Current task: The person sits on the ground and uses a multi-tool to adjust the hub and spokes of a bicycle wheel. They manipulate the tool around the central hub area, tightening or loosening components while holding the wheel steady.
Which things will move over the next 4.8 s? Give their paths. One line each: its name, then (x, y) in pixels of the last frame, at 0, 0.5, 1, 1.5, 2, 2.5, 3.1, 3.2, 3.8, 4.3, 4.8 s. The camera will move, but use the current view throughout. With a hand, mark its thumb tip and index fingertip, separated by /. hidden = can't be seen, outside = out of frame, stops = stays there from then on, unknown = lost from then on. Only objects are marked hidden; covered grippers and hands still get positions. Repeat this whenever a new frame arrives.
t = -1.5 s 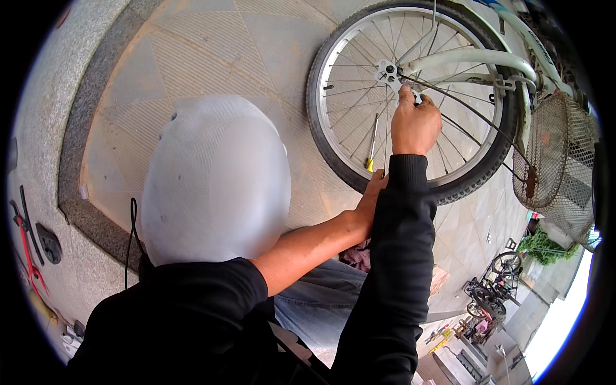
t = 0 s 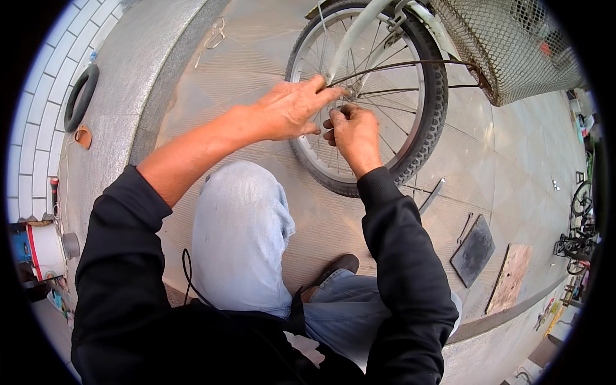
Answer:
white and blue bicycle with spoked wheel and basket: (364, 82) (361, 79) (372, 86) (379, 112) (400, 123) (389, 131) (369, 128) (369, 129) (363, 132) (361, 131) (358, 132)
left hand: (312, 121)/(339, 90) (332, 109)/(336, 98) (351, 112)/(348, 109) (359, 120)/(350, 117) (389, 125)/(380, 120) (362, 144)/(360, 135) (282, 135)/(277, 119) (276, 139)/(265, 126) (285, 145)/(264, 145) (287, 147)/(276, 155) (286, 151)/(276, 154)
right hand: (333, 114)/(330, 119) (423, 62)/(421, 72) (416, 104)/(451, 104) (413, 138)/(424, 144) (420, 159)/(422, 166) (399, 172)/(411, 183) (366, 148)/(374, 147) (369, 145)/(381, 131) (353, 135)/(365, 126) (347, 126)/(362, 126) (358, 126)/(366, 124)

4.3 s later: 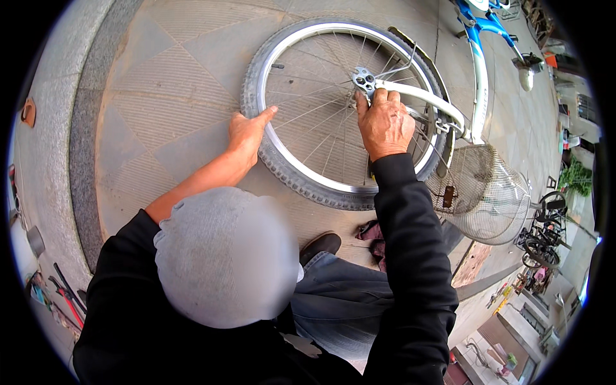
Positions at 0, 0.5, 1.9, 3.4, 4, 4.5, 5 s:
silver multi-hole wrench: (369, 89) (370, 87) (383, 90) (370, 71) (367, 71) (360, 78) (366, 95)
right hand: (361, 96)/(379, 100) (374, 99)/(384, 99) (401, 108)/(418, 94) (360, 46)/(363, 52) (358, 42)/(367, 47) (317, 66)/(332, 58) (364, 134)/(358, 122)

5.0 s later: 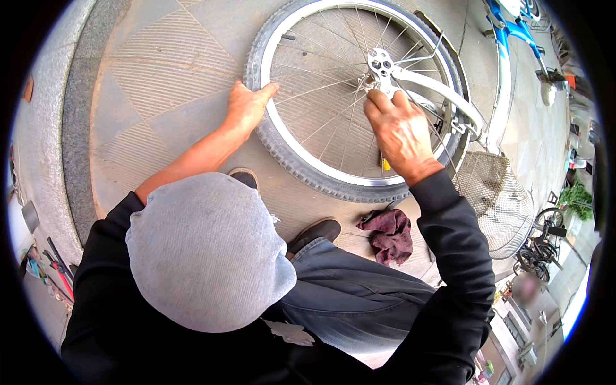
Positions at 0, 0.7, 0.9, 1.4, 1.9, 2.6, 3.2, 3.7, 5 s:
silver multi-hole wrench: (384, 78) (398, 79) (403, 76) (402, 66) (389, 52) (382, 68) (400, 77) (403, 72) (376, 62)
right hand: (377, 121)/(372, 107) (416, 111)/(431, 93) (424, 101)/(436, 98) (424, 69)/(423, 66) (382, 23)/(394, 27) (361, 101)/(362, 91) (418, 105)/(434, 107) (431, 77)/(431, 78) (329, 79)/(331, 77)

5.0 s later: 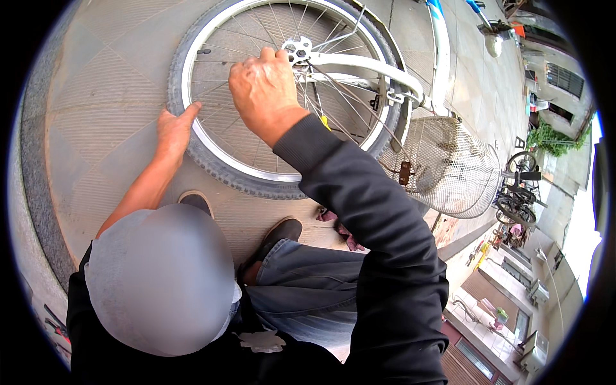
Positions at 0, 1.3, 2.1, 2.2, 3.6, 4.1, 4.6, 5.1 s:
silver multi-hole wrench: (291, 53) (321, 60) (319, 52) (319, 51) (304, 66) stops
right hand: (245, 83)/(248, 80) (338, 69)/(350, 51) (347, 33)/(348, 32) (347, 30)/(347, 30) (316, 92)/(315, 67) (315, 93)/(332, 84) (312, 88)/(323, 78) (309, 88)/(324, 74)

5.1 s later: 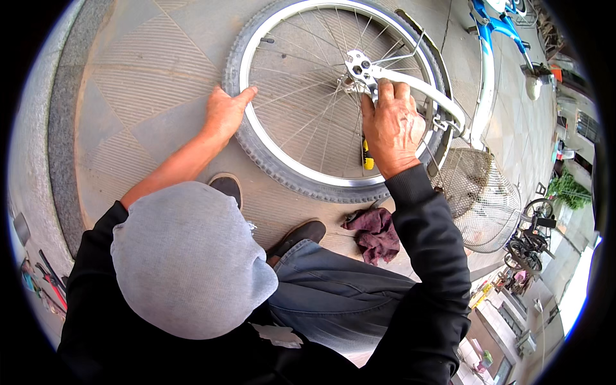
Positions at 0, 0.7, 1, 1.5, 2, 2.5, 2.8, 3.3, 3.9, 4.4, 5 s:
silver multi-hole wrench: (366, 77) (365, 79) (363, 78) (363, 78) (366, 73) (353, 71) (369, 70) (383, 67) (338, 35) (342, 47) (348, 45)
left hand: (255, 88)/(239, 89) (320, 4)/(302, 1) (348, 31)/(337, 29) (351, 48)/(348, 47) (356, 42)/(353, 43) (373, 38)/(366, 39) (391, 35)/(369, 32) (388, 97)/(362, 94) (329, 56)/(320, 35) (323, 59)/(334, 39) (326, 40)/(351, 34)
right hand: (368, 99)/(384, 89) (387, 107)/(370, 111) (381, 99)/(366, 97) (382, 103)/(368, 102) (381, 102)/(368, 101) (356, 106)/(341, 115) (366, 94)/(346, 101) (359, 98)/(343, 108) (335, 136)/(333, 138) stops

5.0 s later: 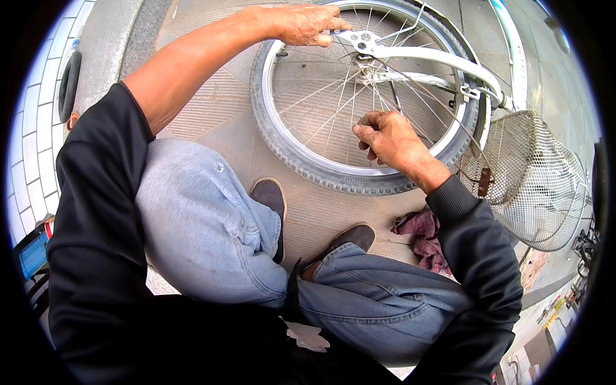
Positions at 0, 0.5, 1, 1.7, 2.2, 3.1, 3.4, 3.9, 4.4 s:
silver multi-hole wrench: (350, 38) (357, 37) (362, 37) (364, 41) (351, 45) (365, 65) (373, 65) (376, 57) (385, 49)
left hand: (327, 40)/(351, 28) (334, 37)/(350, 30) (348, 27)/(351, 27) (341, 34)/(350, 33) (336, 59)/(336, 47) (376, 74)/(366, 86) (373, 74)/(366, 86) (339, 30)/(336, 39) (345, 38)/(344, 38)
right hand: (356, 130)/(360, 135) (355, 132)/(360, 137) (351, 134)/(355, 138) (353, 132)/(358, 140) (354, 131)/(357, 139) (371, 93)/(367, 100) (392, 79)/(381, 84) (407, 68)/(399, 73) (417, 41)/(418, 40)

